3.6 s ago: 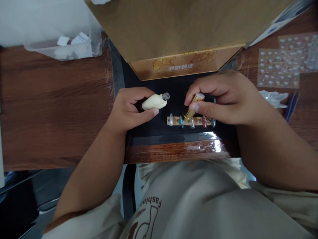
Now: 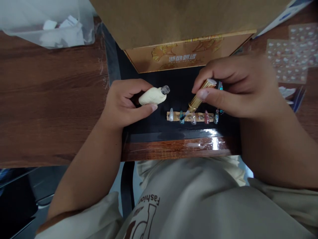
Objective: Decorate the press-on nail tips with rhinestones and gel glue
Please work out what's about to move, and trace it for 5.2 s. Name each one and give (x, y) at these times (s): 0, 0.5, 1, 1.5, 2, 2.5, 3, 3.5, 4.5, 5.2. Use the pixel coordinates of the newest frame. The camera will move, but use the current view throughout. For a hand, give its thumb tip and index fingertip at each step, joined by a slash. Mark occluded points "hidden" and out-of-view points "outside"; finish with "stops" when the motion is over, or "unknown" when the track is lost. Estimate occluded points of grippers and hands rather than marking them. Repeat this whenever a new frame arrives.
cream gel glue bottle: (153, 96) (153, 97) (154, 100) (156, 102) (158, 101) (154, 96) (155, 96) (153, 96) (153, 94) (153, 92)
gold cap with applicator brush: (201, 96) (205, 91) (243, 52) (203, 78) (239, 68) (220, 88) (224, 83) (230, 73) (223, 80) (224, 86)
left hand: (158, 109)/(158, 98) (159, 110)/(158, 99) (161, 110)/(157, 105) (162, 111)/(159, 106) (163, 112)/(160, 107) (160, 107)/(159, 99) (159, 110)/(159, 97) (159, 107)/(158, 97) (158, 105)/(157, 95) (158, 106)/(154, 93)
right hand: (193, 95)/(195, 98) (200, 86)/(199, 91) unknown

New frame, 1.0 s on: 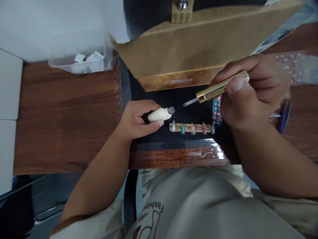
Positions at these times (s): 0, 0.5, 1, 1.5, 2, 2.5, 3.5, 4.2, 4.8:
cream gel glue bottle: (160, 115) (162, 116) (163, 116) (160, 111) (160, 111) (159, 111) (158, 109) stops
gold cap with applicator brush: (220, 88) (196, 101) (220, 96) (212, 106) (215, 103) (219, 95) (214, 100) (215, 104) (215, 110)
left hand: (165, 122)/(162, 119) (167, 123)/(164, 119) (167, 124)/(165, 120) (165, 120)/(164, 113) (164, 122)/(164, 111) (164, 119)/(163, 112) (163, 118)/(162, 110) (162, 119)/(160, 108) (164, 118)/(161, 107)
right hand: (231, 81)/(213, 82) (194, 103)/(191, 100) (223, 90)/(217, 95) (207, 104)/(210, 108) (211, 97)/(211, 102) (218, 84)/(216, 96) (211, 87)/(217, 101) unknown

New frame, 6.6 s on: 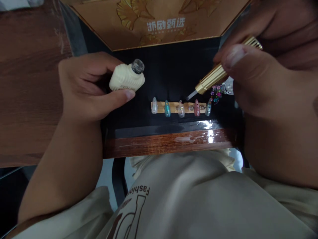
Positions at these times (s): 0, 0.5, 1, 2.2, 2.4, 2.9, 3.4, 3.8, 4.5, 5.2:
gold cap with applicator brush: (223, 69) (224, 68) (226, 68) (221, 74) (217, 78) (217, 78) (221, 76) (218, 77) (217, 76) (214, 75)
right hand: (229, 50)/(207, 66) (231, 52)/(222, 66) unknown

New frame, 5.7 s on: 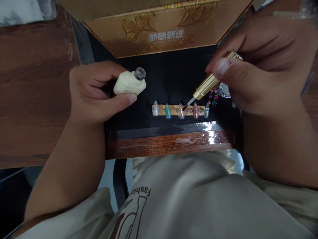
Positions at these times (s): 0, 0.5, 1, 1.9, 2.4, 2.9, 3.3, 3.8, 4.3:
gold cap with applicator brush: (214, 79) (213, 78) (215, 77) (213, 81) (217, 78) (214, 82) (207, 89) (211, 87) (210, 89)
right hand: (211, 62)/(208, 83) (210, 64)/(204, 79) (214, 59)/(208, 80) (210, 70)/(208, 84) (218, 60)/(208, 77) (210, 67)/(203, 82) (205, 80)/(198, 93) (210, 75)/(200, 88) (207, 81)/(200, 91)

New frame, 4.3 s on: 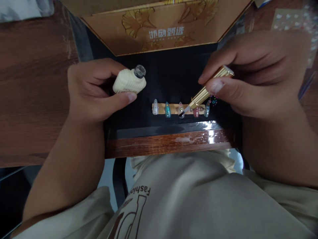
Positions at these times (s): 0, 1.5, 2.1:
right hand: (206, 82)/(199, 92) (213, 81)/(204, 91) (215, 79)/(201, 90)

